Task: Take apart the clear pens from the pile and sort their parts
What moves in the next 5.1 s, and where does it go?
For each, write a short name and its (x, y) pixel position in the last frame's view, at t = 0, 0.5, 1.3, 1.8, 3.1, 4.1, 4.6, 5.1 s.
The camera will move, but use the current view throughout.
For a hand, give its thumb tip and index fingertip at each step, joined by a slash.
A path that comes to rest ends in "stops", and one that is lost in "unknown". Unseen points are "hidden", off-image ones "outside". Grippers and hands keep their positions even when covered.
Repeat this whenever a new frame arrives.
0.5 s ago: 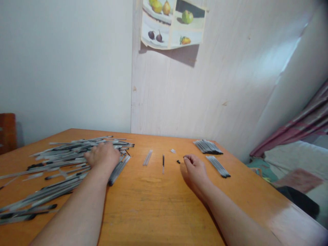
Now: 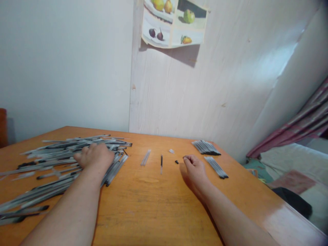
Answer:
clear pen barrel: hidden hidden (159, 157) (163, 158) (168, 165) (166, 168) (181, 156) (193, 153)
small clear pen cap: hidden hidden (158, 141) (161, 143) (160, 150) (143, 143) (150, 147) (159, 144)
left hand: (111, 149)/(103, 152) (110, 151)/(104, 154) (159, 151)/(160, 154) (162, 152)/(164, 153) (162, 148)/(163, 151) (148, 142)/(146, 146) (153, 146)/(151, 148) (161, 146)/(162, 146)
right hand: (185, 159)/(183, 161) (186, 158)/(183, 160) (167, 169)/(166, 174) (165, 171)/(162, 178) (172, 165)/(168, 175) (165, 173)/(170, 182) (179, 160)/(179, 167) (192, 154)/(192, 161)

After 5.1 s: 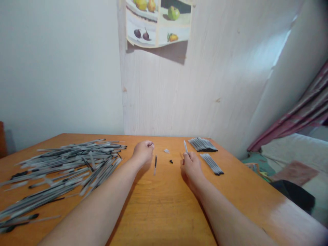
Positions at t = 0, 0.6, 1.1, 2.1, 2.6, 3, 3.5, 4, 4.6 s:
clear pen barrel: (187, 152) (188, 147) (189, 147) (166, 159) (151, 156) (154, 156) (151, 156) stops
small clear pen cap: (152, 145) hidden hidden hidden (162, 149) stops
left hand: (154, 147)/(155, 147) (162, 147)/(162, 147) (162, 147)/(162, 148) (171, 155)/(169, 161) (151, 151)/(151, 153) (156, 154)/(156, 155) (156, 153)/(154, 158) stops
right hand: (185, 153)/(185, 161) (187, 150)/(186, 158) (188, 150)/(186, 157) (168, 160)/(165, 168) (165, 166)/(160, 172) (164, 165)/(163, 172) (162, 165)/(163, 171) (162, 164)/(163, 170) (164, 163)/(160, 171)

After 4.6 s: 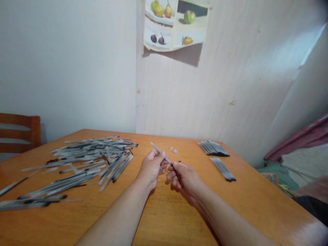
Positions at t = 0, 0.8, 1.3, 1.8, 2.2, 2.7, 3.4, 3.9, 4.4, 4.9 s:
clear pen barrel: (161, 154) (160, 154) (157, 154) (153, 154) (152, 154) (151, 154) (151, 154) (152, 154) (153, 154) (156, 155)
black pen tip: (172, 165) (171, 164) (171, 166) (174, 165) (186, 162) (184, 163) (183, 165) (183, 165) (183, 165) hidden
left hand: (165, 152)/(164, 156) (165, 152)/(163, 156) (160, 152)/(159, 155) (155, 151)/(156, 154) (154, 150)/(155, 154) (154, 151)/(155, 154) (154, 151)/(155, 154) (154, 152)/(156, 155) (156, 152)/(156, 155) (160, 152)/(159, 156)
right hand: (174, 162)/(170, 169) (171, 166)/(173, 169) (172, 165)/(173, 169) (176, 163)/(176, 167) (187, 163)/(187, 165) (185, 165)/(185, 166) (187, 166)/(186, 168) (186, 166)/(186, 168) (187, 163)/(185, 165) (171, 169)/(170, 172)

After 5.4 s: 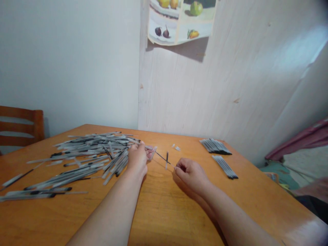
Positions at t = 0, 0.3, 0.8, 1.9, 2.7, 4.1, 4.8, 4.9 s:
clear pen barrel: (143, 146) (144, 146) (154, 152) (160, 157) (146, 145) (147, 153) (149, 151) (150, 151)
black ink refill: (165, 160) (174, 156) (172, 160) (169, 160) stops
left hand: (144, 141)/(146, 145) (144, 141)/(146, 145) (159, 150)/(158, 154) (162, 155)/(163, 154) (147, 147)/(148, 148) (139, 161)/(142, 159) (142, 157)/(145, 157) (143, 157)/(146, 157)
right hand: (178, 169)/(179, 173) (182, 165)/(183, 171) (176, 166)/(178, 171) (174, 168)/(169, 167) (176, 168)/(172, 167) stops

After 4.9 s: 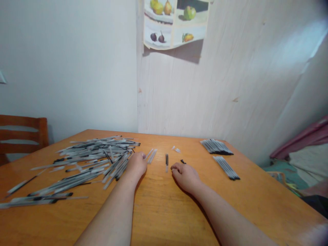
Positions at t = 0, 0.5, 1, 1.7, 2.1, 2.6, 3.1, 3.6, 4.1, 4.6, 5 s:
clear pen with black tip: hidden hidden hidden hidden hidden hidden hidden (135, 158) (155, 161) (168, 172) (168, 175)
small clear pen cap: hidden hidden hidden hidden hidden hidden hidden (138, 153) (161, 146) (178, 157) (179, 159)
left hand: (143, 160)/(146, 160) (144, 159)/(146, 159) (153, 161)/(147, 157) (153, 161)/(147, 158) (150, 157)/(145, 156) (130, 156)/(130, 156) (129, 160)/(129, 160) (136, 156)/(133, 160) (159, 154)/(160, 154) (175, 163)/(178, 165) (181, 162)/(180, 168)
right hand: (175, 170)/(172, 171) (175, 170)/(172, 171) (175, 170)/(171, 171) (175, 170)/(172, 171) (176, 169)/(173, 170) (176, 169)/(174, 171) (176, 169)/(174, 172) (176, 169)/(174, 171) (176, 164)/(175, 167) (182, 157)/(175, 158) (182, 156)/(177, 159)

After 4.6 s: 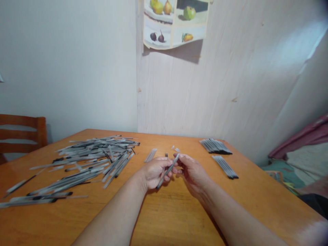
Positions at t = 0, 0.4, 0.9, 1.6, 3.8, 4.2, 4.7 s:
clear pen with black tip: (168, 172) (168, 174) (170, 173) (172, 174) (153, 163) (153, 163) (155, 160)
small clear pen cap: (177, 156) (178, 158) (181, 158) (198, 152) (177, 146) stops
left hand: (175, 162)/(178, 164) (181, 161)/(179, 167) (181, 159)/(182, 166) (181, 164)/(183, 168) (155, 150)/(157, 150) stops
right hand: (181, 156)/(175, 157) (182, 155)/(177, 159) (185, 154)/(180, 158) (197, 149)/(196, 153) (178, 147)/(179, 149) (182, 145)/(181, 145) (180, 152)/(181, 157)

